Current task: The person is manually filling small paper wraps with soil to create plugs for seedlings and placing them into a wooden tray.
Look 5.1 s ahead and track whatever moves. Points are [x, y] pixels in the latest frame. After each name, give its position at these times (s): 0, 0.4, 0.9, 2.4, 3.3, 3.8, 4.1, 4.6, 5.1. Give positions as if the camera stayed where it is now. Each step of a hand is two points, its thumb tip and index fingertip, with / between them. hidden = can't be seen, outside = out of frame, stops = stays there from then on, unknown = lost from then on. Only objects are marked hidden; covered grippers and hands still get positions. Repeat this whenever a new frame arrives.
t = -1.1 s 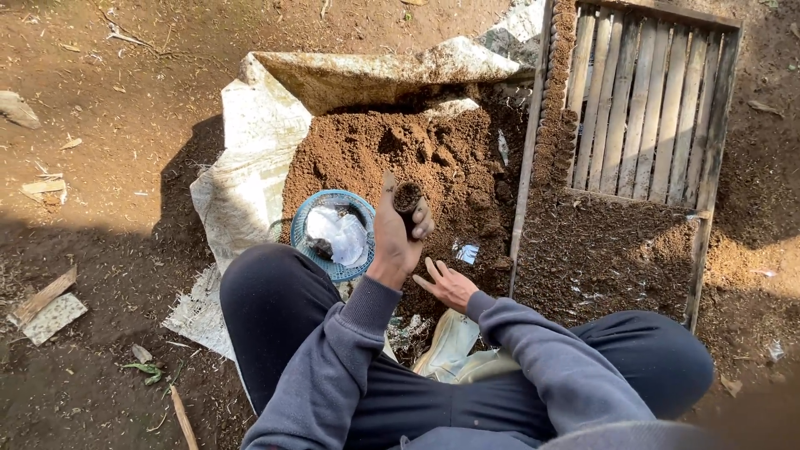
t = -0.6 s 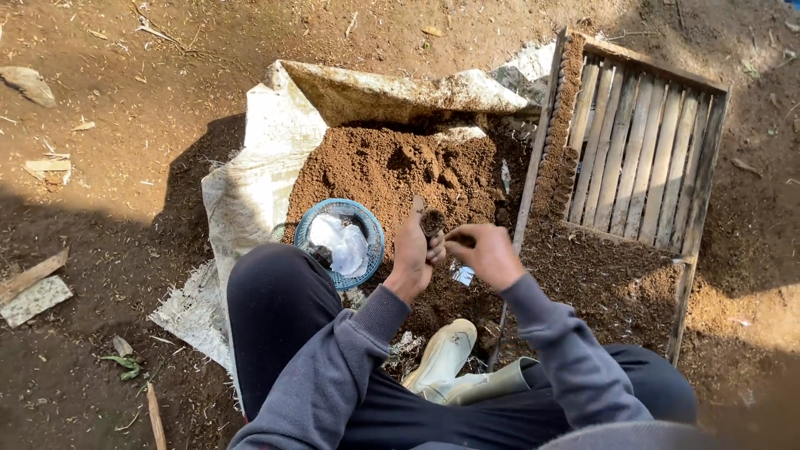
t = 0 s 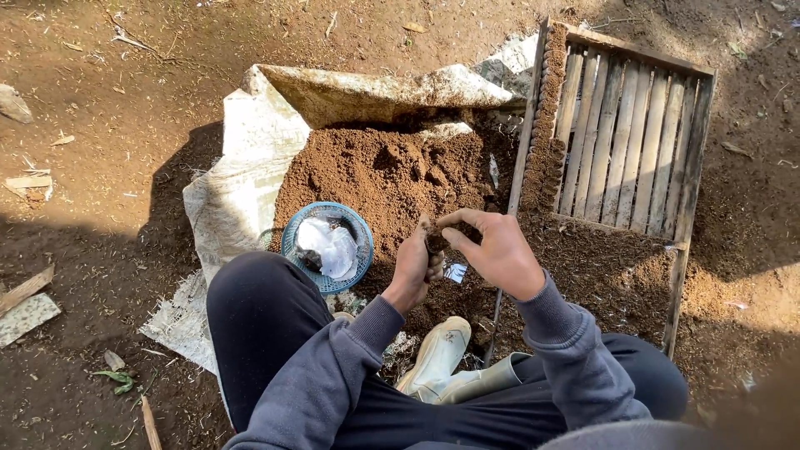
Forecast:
small soil-filled wrap: [436, 239] [432, 236] [428, 239] [430, 237] [429, 236] [451, 235] [468, 222] [432, 224] [429, 229]
left hand: [424, 217]/[438, 245] [418, 213]/[433, 242] [413, 216]/[428, 238] [414, 210]/[431, 239] [416, 207]/[431, 239] [428, 209]/[448, 235] [432, 208]/[449, 206] [407, 200]/[440, 213] [410, 204]/[437, 215]
right hand: [445, 233]/[438, 224] [458, 232]/[441, 219] [449, 243]/[440, 243] [454, 243]/[438, 242] [457, 245]/[440, 245] [443, 237]/[449, 213] [464, 228]/[467, 210] [443, 241]/[443, 203] [436, 243]/[431, 233]

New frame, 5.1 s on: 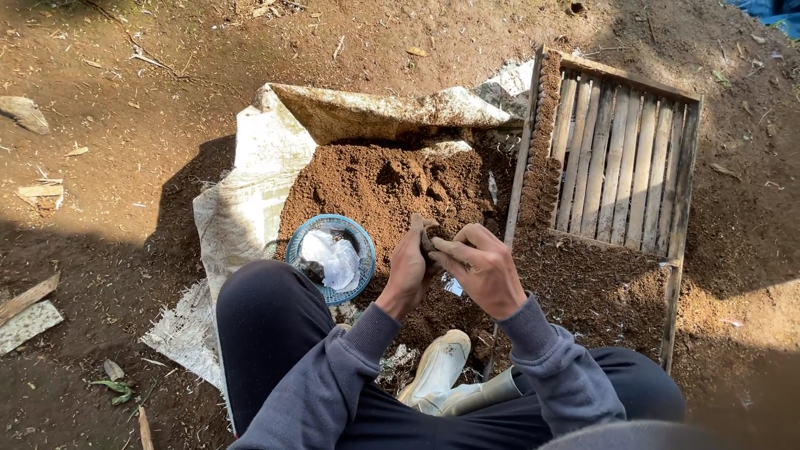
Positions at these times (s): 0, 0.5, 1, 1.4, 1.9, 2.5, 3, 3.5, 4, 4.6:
small soil-filled wrap: [432, 240] [435, 241] [433, 241] [436, 240] [434, 240] [433, 241] [432, 241] [435, 243] [432, 241] [415, 237]
left hand: [415, 215]/[440, 227] [421, 214]/[446, 228] [425, 215]/[446, 232] [424, 211]/[448, 235] [418, 213]/[444, 238] [423, 213]/[447, 237] [422, 213]/[443, 237] [430, 215]/[444, 240] [425, 212]/[440, 239] [404, 208]/[414, 241]
right hand: [440, 253]/[434, 244] [447, 256]/[447, 242] [446, 255]/[438, 243] [444, 258]/[437, 244] [449, 253]/[448, 231] [445, 257]/[436, 239] [444, 259]/[436, 243] [443, 256]/[440, 245] [443, 256]/[436, 239] [404, 322]/[401, 303]

